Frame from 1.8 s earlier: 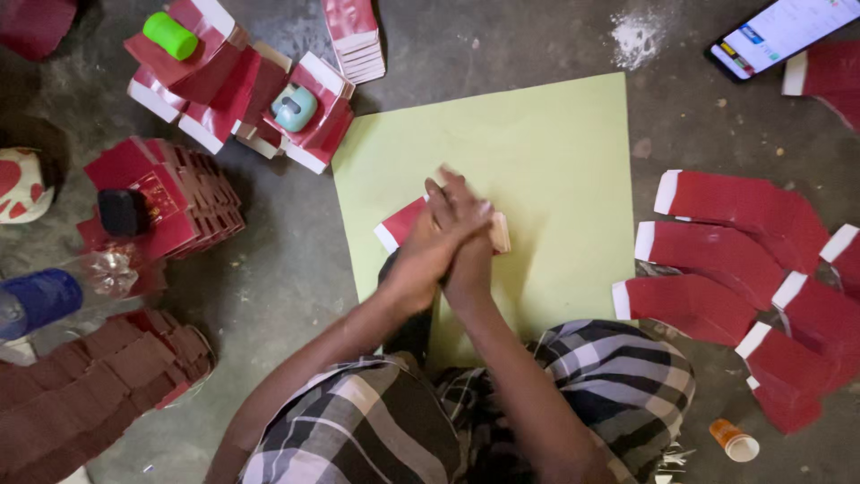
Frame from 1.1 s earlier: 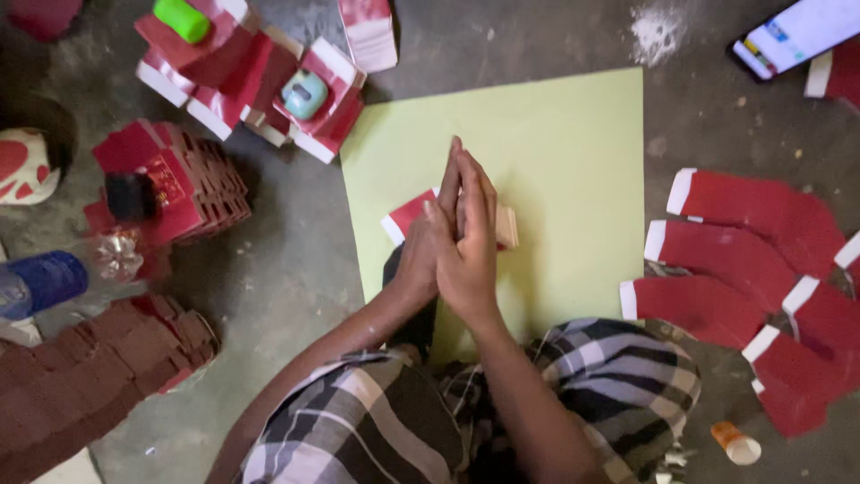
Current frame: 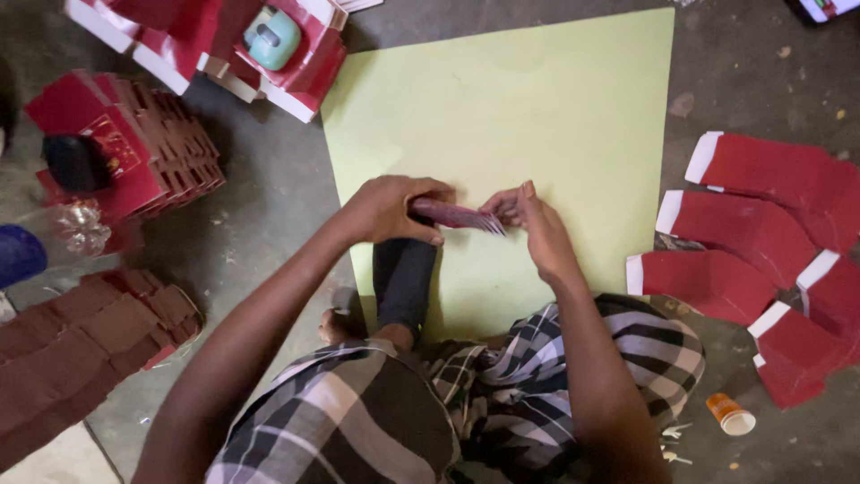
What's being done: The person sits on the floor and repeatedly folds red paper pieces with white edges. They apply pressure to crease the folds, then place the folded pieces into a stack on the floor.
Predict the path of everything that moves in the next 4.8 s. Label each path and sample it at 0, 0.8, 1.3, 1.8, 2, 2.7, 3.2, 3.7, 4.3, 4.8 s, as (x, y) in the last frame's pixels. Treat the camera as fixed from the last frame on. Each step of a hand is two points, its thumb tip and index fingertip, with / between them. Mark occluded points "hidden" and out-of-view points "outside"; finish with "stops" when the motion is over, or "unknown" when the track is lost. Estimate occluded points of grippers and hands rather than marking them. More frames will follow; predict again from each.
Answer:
fanned stack of red paper pieces with white edges: (450, 215) (438, 204) (443, 204) (441, 203) (443, 212) (438, 200) (441, 207) (440, 202) stops
right hand: (527, 186)/(494, 207) (495, 193)/(499, 179) (497, 192)/(503, 183) (497, 196)/(486, 201) (493, 194)/(498, 190) (491, 199)/(489, 198) (487, 191)/(492, 181) (483, 190)/(485, 178) stops

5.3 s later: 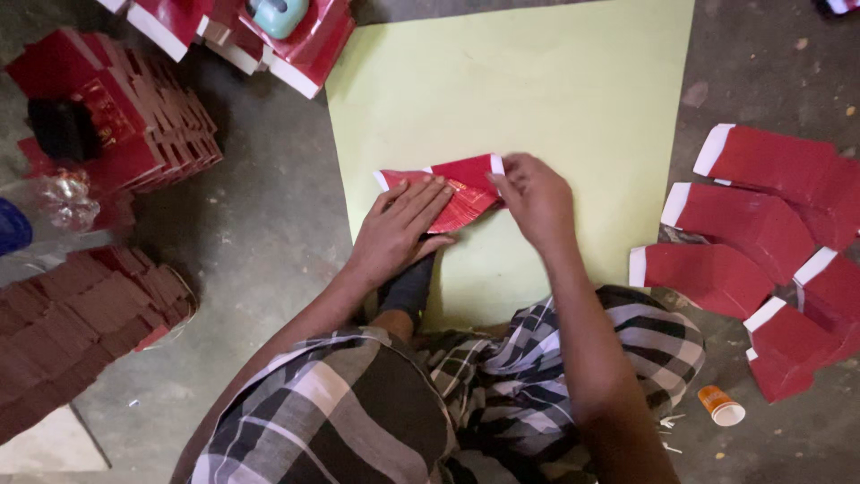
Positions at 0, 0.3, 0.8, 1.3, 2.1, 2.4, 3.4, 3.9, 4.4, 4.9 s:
left hand: (451, 241)/(449, 183) (451, 240)/(448, 181) (448, 238)/(444, 178) (450, 242)/(442, 180) (446, 241)/(438, 178) (447, 236)/(438, 176) (441, 233)/(438, 181) (443, 233)/(434, 182) stops
right hand: (491, 173)/(495, 160) (490, 178)/(496, 167) (482, 175)/(488, 158) (485, 173)/(489, 158) (479, 174)/(487, 160) (473, 182)/(486, 165) (475, 167)/(482, 153) (470, 170)/(477, 154) (466, 168)/(477, 152) (462, 171)/(474, 154)

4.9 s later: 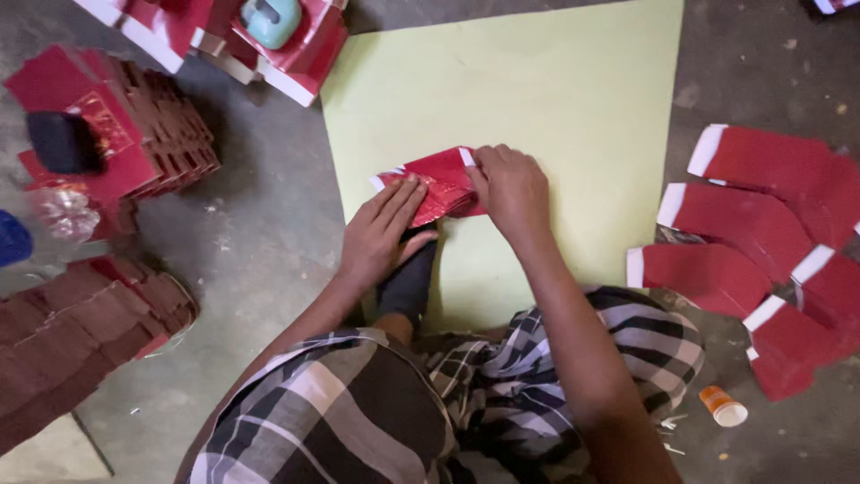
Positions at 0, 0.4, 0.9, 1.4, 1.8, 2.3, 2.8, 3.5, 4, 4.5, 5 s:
left hand: (433, 233)/(421, 186) (433, 235)/(418, 184) (434, 234)/(417, 183) (431, 231)/(416, 184) (428, 229)/(416, 184) (429, 230)/(411, 181) (429, 230)/(411, 181) (429, 232)/(405, 180) stops
right hand: (454, 174)/(466, 157) (451, 176)/(461, 153) (448, 174)/(456, 148) (446, 172)/(454, 151) (444, 171)/(453, 152) (435, 171)/(445, 149) (439, 173)/(450, 150) (429, 170)/(440, 148) stops

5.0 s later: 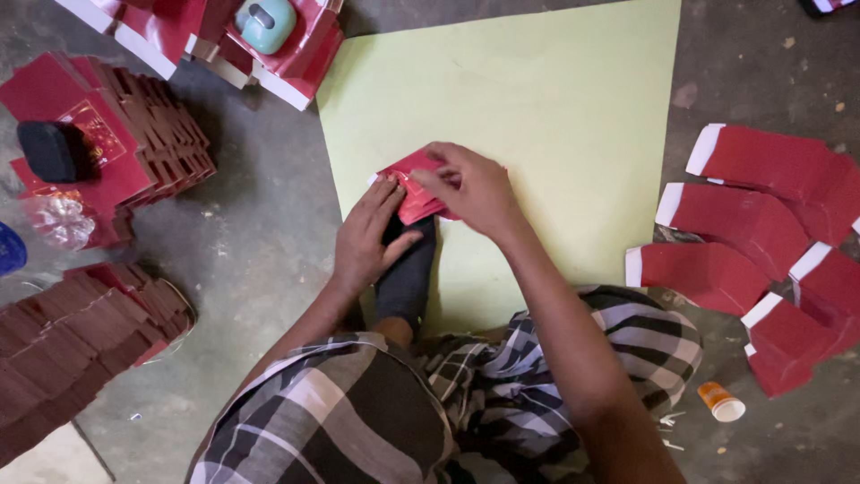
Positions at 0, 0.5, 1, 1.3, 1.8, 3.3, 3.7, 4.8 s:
fanned stack of red paper pieces with white edges: (427, 184) (425, 182) (424, 187) (425, 181) (425, 184) (421, 182) (432, 183) (445, 188)
left hand: (418, 237)/(397, 186) (420, 232)/(393, 174) (423, 239)/(400, 193) (417, 237)/(395, 184) (415, 235)/(391, 178) (411, 232)/(389, 179) (423, 202)/(404, 156) (440, 197)/(420, 154)
right hand: (422, 178)/(431, 154) (422, 181)/(425, 173) (419, 184)/(432, 156) (432, 174)/(438, 154) (427, 172)/(434, 154) (417, 181)/(423, 163) (443, 175)/(429, 152) (463, 197)/(490, 216)

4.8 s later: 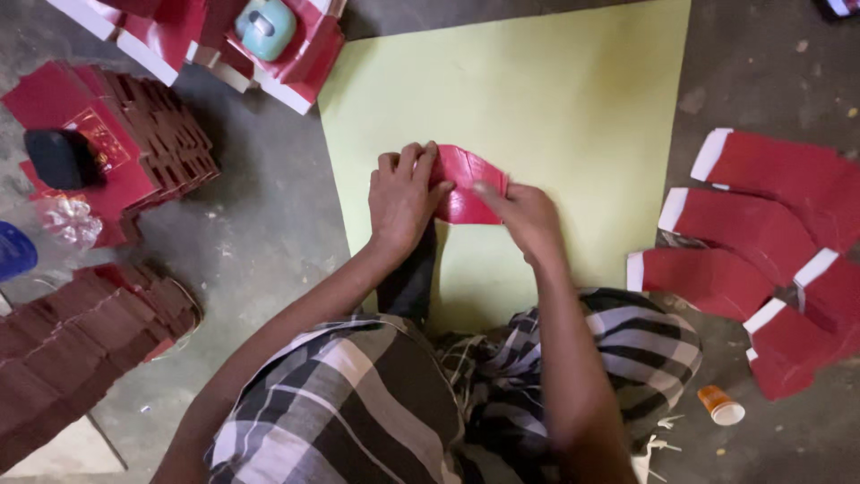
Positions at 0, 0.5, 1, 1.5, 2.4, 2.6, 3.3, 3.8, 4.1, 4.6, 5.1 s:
fanned stack of red paper pieces with white edges: (454, 184) (478, 194) (461, 193) (507, 182) stops
stack of red paper pieces with white edges: hidden outside outside outside outside outside (484, 183) (447, 173) (439, 160) (428, 157) (429, 161)
left hand: (449, 193)/(431, 150) (470, 200)/(462, 155) (436, 201)/(439, 157) outside outside outside (517, 241)/(489, 214) (411, 229)/(423, 210) (407, 187)/(417, 178) (409, 172)/(416, 170) (407, 175)/(415, 168)
right hand: (472, 193)/(498, 212) (575, 218)/(604, 218) (463, 193)/(483, 137) (551, 159)/(553, 140) (539, 156)/(545, 143) (540, 159)/(545, 143) (521, 245)/(533, 199) (454, 241)/(493, 200) (430, 211)/(449, 167) (415, 185)/(426, 159) (424, 166)/(431, 158)

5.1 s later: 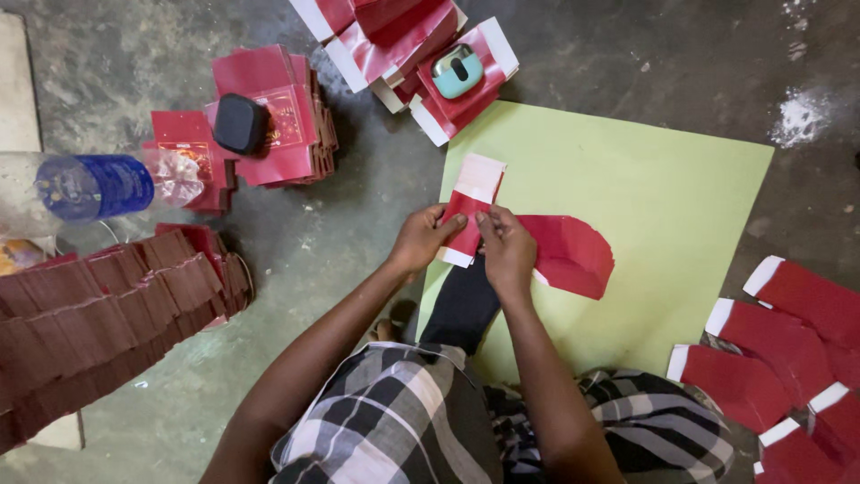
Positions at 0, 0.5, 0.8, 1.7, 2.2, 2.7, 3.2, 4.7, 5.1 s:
stack of red paper pieces with white edges: (470, 210) (476, 209) (487, 209) (511, 245) (539, 273) (533, 264) (525, 275) (544, 265) (530, 257)
left hand: (462, 218)/(467, 213) (465, 217)/(471, 216) (474, 218)/(479, 212) (498, 255)/(504, 251) (520, 278)/(525, 272) (512, 283)/(512, 281) (520, 281)/(525, 269) (520, 265)/(525, 249) (511, 256)/(510, 245)
right hand: (481, 215)/(486, 209) (493, 227)/(514, 207) (491, 229)/(490, 218) (515, 257)/(502, 254) (528, 286)/(519, 289) (538, 283)/(536, 286) (536, 279)/(533, 275) (554, 271)/(546, 286) (548, 263)/(546, 281)

